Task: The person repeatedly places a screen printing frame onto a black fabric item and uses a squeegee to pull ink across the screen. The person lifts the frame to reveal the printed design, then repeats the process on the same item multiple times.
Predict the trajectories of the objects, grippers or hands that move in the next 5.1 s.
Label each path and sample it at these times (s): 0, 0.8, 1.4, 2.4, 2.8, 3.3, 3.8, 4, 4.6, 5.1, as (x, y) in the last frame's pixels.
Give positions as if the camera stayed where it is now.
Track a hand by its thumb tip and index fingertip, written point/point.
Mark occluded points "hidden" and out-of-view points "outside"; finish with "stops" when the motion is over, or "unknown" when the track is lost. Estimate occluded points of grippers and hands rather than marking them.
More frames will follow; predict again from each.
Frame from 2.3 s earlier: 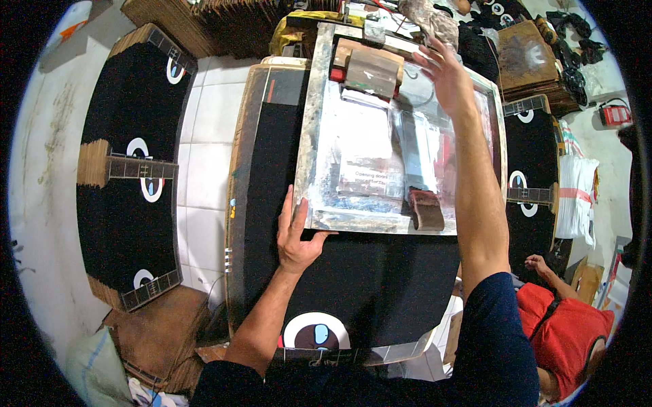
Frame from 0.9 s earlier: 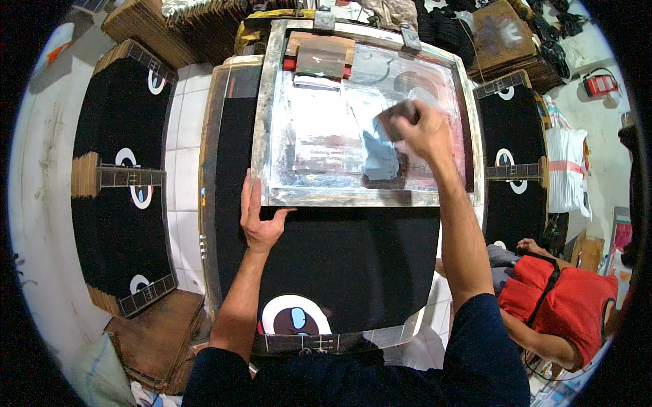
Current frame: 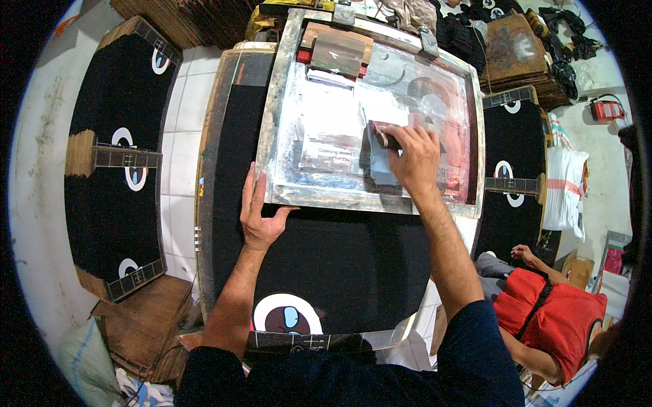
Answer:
screen printing frame: (373, 114) (403, 91) outside outside outside (471, 4) (474, 7) (493, 25) (509, 51) (514, 57)
small dark wooden squeegee: (385, 134) (462, 144) hidden hidden hidden hidden hidden hidden hidden hidden
board with black printed fabric: hidden hidden hidden (161, 240) (251, 220) (261, 196) (304, 180) (344, 204) (321, 216) (320, 212)
left hand: (294, 203)/(264, 171) (303, 158)/(222, 96) (234, 299)/(232, 296) (114, 261)/(113, 261) (368, 371)/(373, 368) (186, 286)/(170, 287) (173, 284)/(185, 291) (203, 281)/(211, 292) (224, 310)/(204, 305) (223, 300)/(196, 291)
right hand: (392, 142)/(388, 128) (451, 134)/(470, 127) outside outside outside outside outside outside outside unknown

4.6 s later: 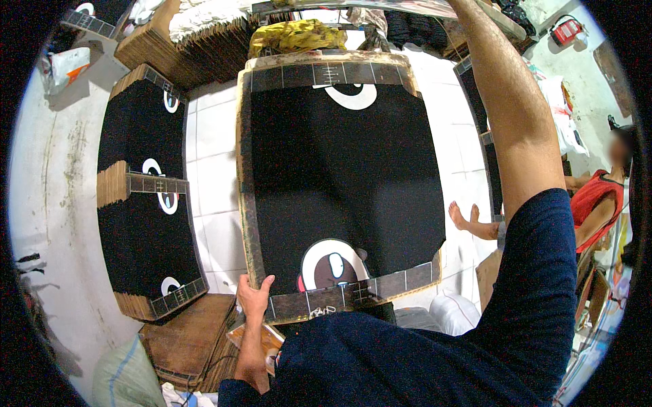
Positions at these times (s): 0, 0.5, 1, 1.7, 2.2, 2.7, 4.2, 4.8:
screen printing frame: (418, 6) (423, 8) (384, 25) (359, 90) stops
small dark wooden squeegee: hidden hidden (406, 2) (372, 86) (357, 73) (359, 62) (379, 126) (379, 126)
left hand: (272, 277)/(253, 279) (270, 268)/(243, 266) (275, 186)/(252, 176) (318, 162)/(277, 139) (319, 162)/(281, 139) (319, 163)/(281, 139) (320, 164)/(282, 142) (324, 161)/(285, 139)
right hand: outside outside (398, 3)/(413, 2) (376, 93)/(373, 86) (361, 79)/(354, 71) (364, 70)/(362, 64) (335, 57)/(331, 41) (324, 57)/(321, 44)

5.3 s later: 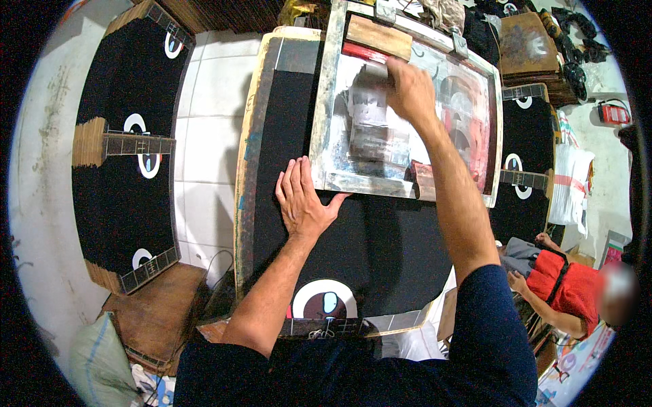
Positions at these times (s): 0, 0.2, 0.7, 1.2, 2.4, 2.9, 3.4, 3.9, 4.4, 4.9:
screen printing frame: (407, 104) (407, 104) (409, 105) (409, 104) (407, 111) (405, 109) (410, 110) (465, 39) (500, 16) (494, 15)
small dark wooden squeegee: (424, 180) (424, 180) (424, 180) (424, 180) (433, 165) (424, 79) (431, 177) hidden hidden hidden
wide gray-brown wooden squeegee: (377, 75) (375, 63) (373, 114) (383, 99) (382, 50) (382, 50) (382, 50) hidden hidden hidden
left hand: (344, 193)/(304, 157) (345, 192)/(303, 157) (340, 187)/(304, 148) (343, 190)/(308, 156) (334, 190)/(303, 159) (331, 189)/(299, 160) (331, 185)/(309, 158) (269, 132)/(220, 93) (256, 297)/(257, 300) (257, 291)/(256, 290)
right hand: (386, 84)/(386, 74) (385, 74)/(388, 62) (394, 119)/(386, 107) (390, 107)/(393, 85) (441, 166)/(440, 155) (423, 88)/(425, 72) (431, 184)/(438, 170) (557, 71)/(558, 75) unknown

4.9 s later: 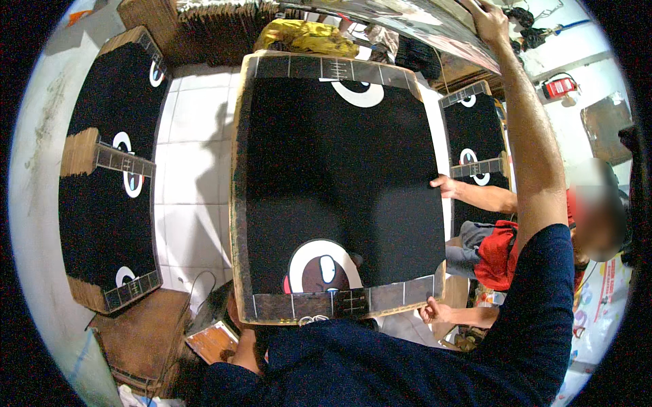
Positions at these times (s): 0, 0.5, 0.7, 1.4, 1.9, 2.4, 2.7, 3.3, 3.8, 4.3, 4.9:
screen printing frame: (423, 22) (420, 20) (422, 18) (414, 22) (427, 25) (445, 39) (444, 39) (433, 32) (423, 26) (369, 102) (361, 105)
small dark wooden squeegee: hidden hidden hidden hidden hidden hidden hidden hidden hidden (388, 136) (375, 81)
board with black printed fabric and yellow mark: hidden (211, 207) (205, 197) (276, 179) (286, 177) (353, 187) (326, 191) (327, 191) (328, 186) stops
left hand: (245, 303)/(244, 303) (189, 261)/(188, 263) (165, 196)/(165, 200) (402, 287)/(398, 270) (177, 280)/(191, 288) (232, 259)/(239, 279) (234, 273)/(230, 280) (249, 282)/(227, 281) (259, 242)/(223, 229) (282, 140)/(289, 145) (312, 172)/(280, 138)
right hand: outside/(470, 5) outside outside outside outside (461, 1)/(471, 10) outside/(469, 7) outside (456, 7)/(464, 11) (375, 139)/(385, 132) (375, 89)/(374, 83)

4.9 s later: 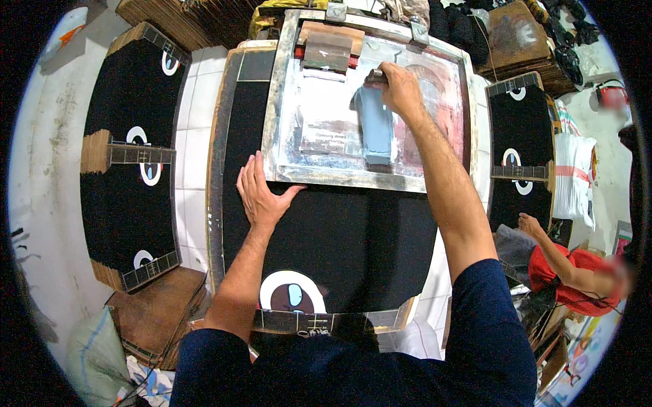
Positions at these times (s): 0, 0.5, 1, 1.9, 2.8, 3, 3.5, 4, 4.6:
small dark wooden squeegee: (378, 77) (378, 75) (389, 140) (389, 173) stops
wide gray-brown wooden squeegee: (327, 52) (327, 52) (327, 52) (333, 61) (317, 101) (318, 97) (336, 58) (336, 71) (327, 59)
right hand: (384, 84)/(382, 76) (383, 81)/(386, 74) (393, 145)/(390, 134) (342, 74)/(342, 52) (339, 104)/(331, 97) (342, 91)/(332, 83) (351, 60)/(359, 52) (344, 80)/(353, 65) (343, 63)/(339, 51)

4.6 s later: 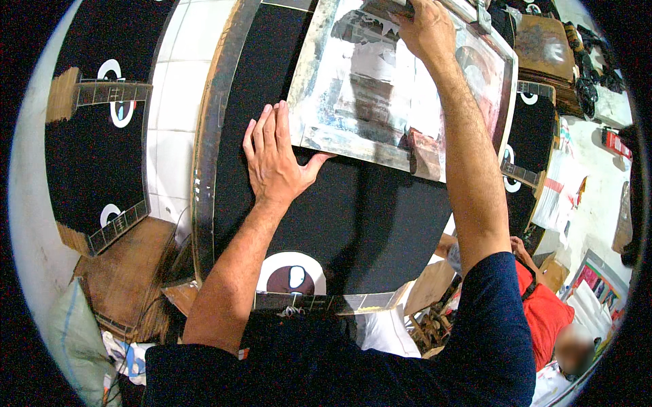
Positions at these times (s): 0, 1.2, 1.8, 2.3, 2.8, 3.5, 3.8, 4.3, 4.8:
screen printing frame: (403, 73) (403, 73) (410, 76) (417, 74) (480, 47) (488, 40) (466, 46) (413, 63) (408, 65)
wide gray-brown wooden squeegee: (395, 8) (379, 59) (381, 105) (390, 126) (597, 51) hidden (509, 64) (385, 162) (447, 189)
left hand: (328, 152)/(283, 102) (322, 152)/(279, 103) (305, 144)/(278, 101) (310, 143)/(286, 105) (313, 73)/outside (350, 109)/(337, 70) (340, 57)/(375, 58) (293, 120)/(300, 116) (292, 126)/(304, 135)
right hand: (406, 19)/(406, 4) (398, 74)/(393, 57) (379, 132)/(389, 101) (386, 146)/(400, 119) unknown

